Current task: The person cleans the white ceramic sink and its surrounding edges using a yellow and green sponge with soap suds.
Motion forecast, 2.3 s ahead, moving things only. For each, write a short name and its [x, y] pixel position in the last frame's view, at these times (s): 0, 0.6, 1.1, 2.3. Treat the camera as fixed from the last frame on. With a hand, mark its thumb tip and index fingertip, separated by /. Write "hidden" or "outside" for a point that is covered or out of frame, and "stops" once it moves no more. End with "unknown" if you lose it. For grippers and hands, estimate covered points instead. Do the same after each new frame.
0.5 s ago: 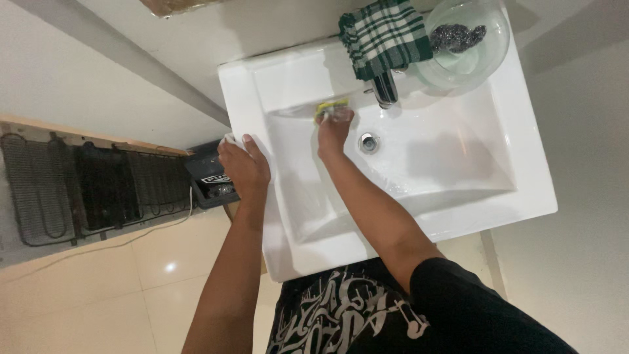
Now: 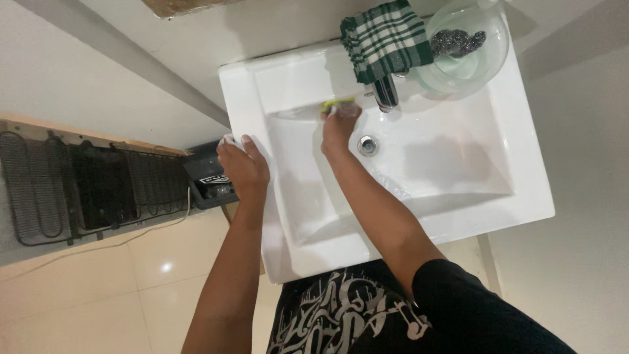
yellow and green sponge: [338, 105] [359, 101] [349, 108] [327, 102]
right hand: [340, 107]/[349, 103] [352, 104]/[366, 100] [349, 106]/[354, 105] [327, 108]/[332, 108]

